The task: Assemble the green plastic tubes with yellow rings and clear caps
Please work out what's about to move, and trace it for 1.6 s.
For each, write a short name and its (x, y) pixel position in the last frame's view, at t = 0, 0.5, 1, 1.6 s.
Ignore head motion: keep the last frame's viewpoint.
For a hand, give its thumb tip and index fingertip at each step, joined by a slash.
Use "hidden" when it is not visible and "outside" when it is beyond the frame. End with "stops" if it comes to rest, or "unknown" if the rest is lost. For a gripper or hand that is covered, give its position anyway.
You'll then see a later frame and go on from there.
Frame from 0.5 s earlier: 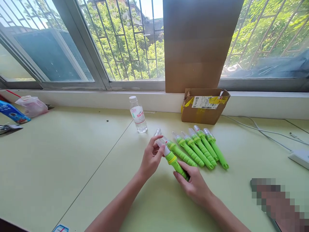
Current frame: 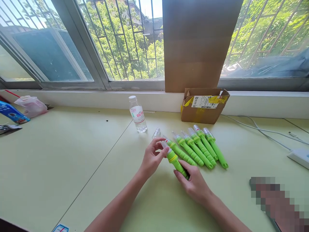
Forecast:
left hand: (169, 148)/(166, 141) (170, 147)/(165, 138) (154, 144)/(156, 132) (152, 144)/(155, 133)
right hand: (175, 171)/(172, 166) (177, 168)/(176, 167) (180, 165)/(178, 165) (180, 165)/(178, 164)

